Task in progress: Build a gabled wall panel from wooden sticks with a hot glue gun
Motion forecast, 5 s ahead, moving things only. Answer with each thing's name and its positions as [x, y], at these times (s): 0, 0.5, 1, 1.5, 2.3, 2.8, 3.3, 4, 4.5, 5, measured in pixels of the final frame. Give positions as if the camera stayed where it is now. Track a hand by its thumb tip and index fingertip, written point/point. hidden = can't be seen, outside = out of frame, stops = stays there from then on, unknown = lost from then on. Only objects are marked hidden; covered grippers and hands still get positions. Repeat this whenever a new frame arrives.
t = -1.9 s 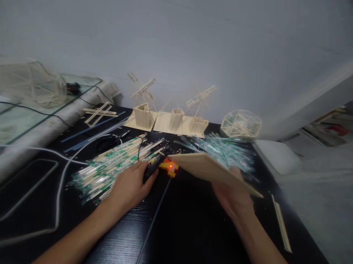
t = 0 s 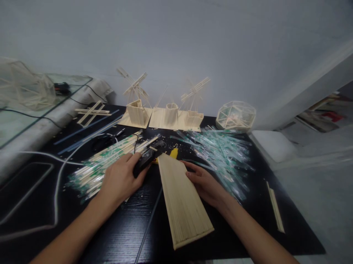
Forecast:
wooden stick panel: [183, 199] [184, 200] [184, 200] [185, 199] [185, 198] [179, 194] [178, 188] [178, 203] [169, 196] [170, 192]
black cutting pliers: [145, 159] [147, 158] [149, 155] [149, 157] [148, 157] [142, 158] [142, 157] [136, 150] [137, 149] [134, 147]
left hand: [146, 165]/[140, 162] [147, 165]/[146, 151] [150, 164]/[150, 142] [150, 165]/[151, 143] [150, 163]/[146, 146] [145, 160]/[139, 163] [148, 159]/[140, 165] [147, 157]/[145, 166] [150, 159]/[146, 163] [148, 156]/[140, 165]
right hand: [185, 174]/[179, 162] [187, 173]/[183, 160] [188, 171]/[184, 159] [187, 171]/[183, 161] [186, 172]/[183, 163] [184, 174]/[181, 165] [182, 173]/[179, 167] [182, 175]/[179, 164] [184, 173]/[186, 159] [186, 173]/[187, 159]

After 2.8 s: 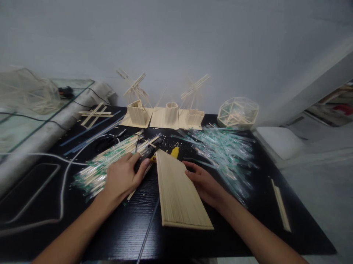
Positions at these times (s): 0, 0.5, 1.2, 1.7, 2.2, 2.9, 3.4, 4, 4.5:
wooden stick panel: [180, 192] [180, 187] [179, 201] [170, 194] [171, 190] [174, 190] [185, 192] [194, 162] [185, 161]
black cutting pliers: [143, 157] [143, 156] [137, 150] [137, 149] [135, 147] [139, 153] [147, 158] [141, 154] [146, 156]
left hand: [146, 159]/[140, 162] [149, 158]/[142, 164] [147, 156]/[146, 165] [150, 158]/[147, 162] [148, 155]/[141, 164] [147, 158]/[145, 160] [150, 165]/[149, 163] [146, 161]/[145, 159] [150, 163]/[147, 157]
right hand: [184, 172]/[182, 164] [183, 172]/[180, 166] [183, 173]/[180, 163] [185, 171]/[187, 158] [186, 171]/[188, 157] [189, 168]/[191, 155] [193, 162]/[193, 152] [209, 174]/[206, 168] [197, 181]/[192, 176]

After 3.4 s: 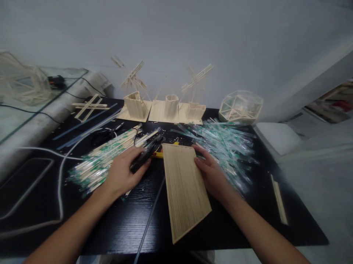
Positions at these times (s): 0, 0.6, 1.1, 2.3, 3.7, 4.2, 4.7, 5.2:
wooden stick panel: [185, 188] [195, 157] [185, 156] [184, 156] [184, 159] [192, 150] [184, 154] [179, 151]
black cutting pliers: [146, 153] [139, 149] [144, 151] [147, 153] [147, 154] [149, 153] [135, 146] [126, 144]
left hand: [149, 160]/[147, 158] [145, 156]/[144, 154] [148, 158]/[146, 152] [147, 159]/[146, 150] [146, 161]/[147, 150] [148, 161]/[148, 150] [152, 155]/[145, 162] [151, 157]/[139, 158]
right hand: [194, 157]/[193, 147] [210, 170]/[208, 163] [198, 176]/[193, 172] [198, 172]/[192, 170] [199, 170]/[197, 168] [204, 173]/[198, 175] [195, 180]/[187, 181] [196, 179]/[182, 166]

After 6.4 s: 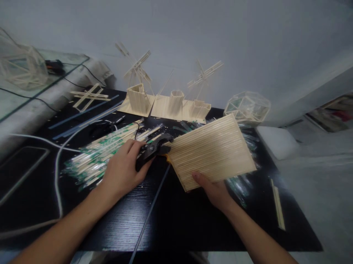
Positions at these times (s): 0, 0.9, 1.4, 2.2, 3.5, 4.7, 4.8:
wooden stick panel: [212, 153] [214, 162] [212, 160] [195, 157] [174, 192] [208, 191] [202, 202]
black cutting pliers: [152, 151] [153, 151] [153, 152] [140, 142] [139, 144] [132, 138] [133, 138]
left hand: [151, 156]/[147, 147] [154, 158]/[149, 153] [152, 159]/[146, 162] [155, 149]/[148, 163] [155, 155]/[145, 168] [147, 145]/[147, 152] [147, 145]/[147, 152]
right hand: [193, 172]/[188, 180] [186, 178]/[182, 190] [185, 176]/[184, 188] [186, 177]/[183, 170] [183, 216]/[170, 191] [213, 199]/[201, 186] [207, 208]/[189, 194]

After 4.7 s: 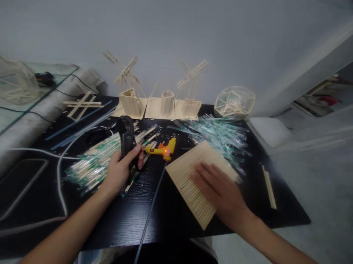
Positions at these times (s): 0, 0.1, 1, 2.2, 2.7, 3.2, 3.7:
wooden stick panel: [201, 181] [198, 192] [198, 199] stops
black cutting pliers: [127, 140] [128, 140] [131, 141] [141, 146] [147, 148] [150, 151] [98, 138]
left hand: [142, 146]/[143, 152] [143, 146]/[143, 152] [145, 148]/[144, 153] [153, 155]/[150, 159] [154, 157]/[153, 159] [158, 157]/[155, 158] [112, 139]/[96, 139]
right hand: [208, 188]/[194, 177] [204, 198]/[186, 187] [190, 194]/[187, 171] [187, 166]/[179, 160] [187, 184]/[181, 174] [183, 203]/[180, 179] [188, 194]/[184, 177]

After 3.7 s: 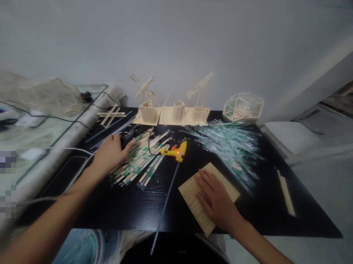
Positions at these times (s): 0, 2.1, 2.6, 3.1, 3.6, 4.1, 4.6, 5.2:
wooden stick panel: [208, 195] [192, 172] stops
black cutting pliers: [125, 140] [117, 150] stops
yellow hot glue gun: [177, 153] [145, 136] [148, 137] [150, 139] [161, 146] [166, 151] [167, 151] [169, 149]
plastic-wrapped pair of chopsticks: hidden hidden [151, 177] [156, 178] [199, 145] [201, 148] [201, 154] [179, 160]
left hand: [135, 141]/[122, 141] [151, 141]/[151, 144] [152, 143]/[151, 145] [153, 144]/[152, 148] [157, 153]/[156, 144] [158, 157]/[162, 148] [162, 154]/[163, 151] [170, 164]/[171, 160]
right hand: [199, 192]/[194, 176] [174, 178]/[176, 159] [162, 168]/[157, 167] [162, 167]/[158, 170] [195, 153]/[195, 149] [195, 153]/[197, 150] [195, 157]/[195, 159] [185, 166]/[180, 163]

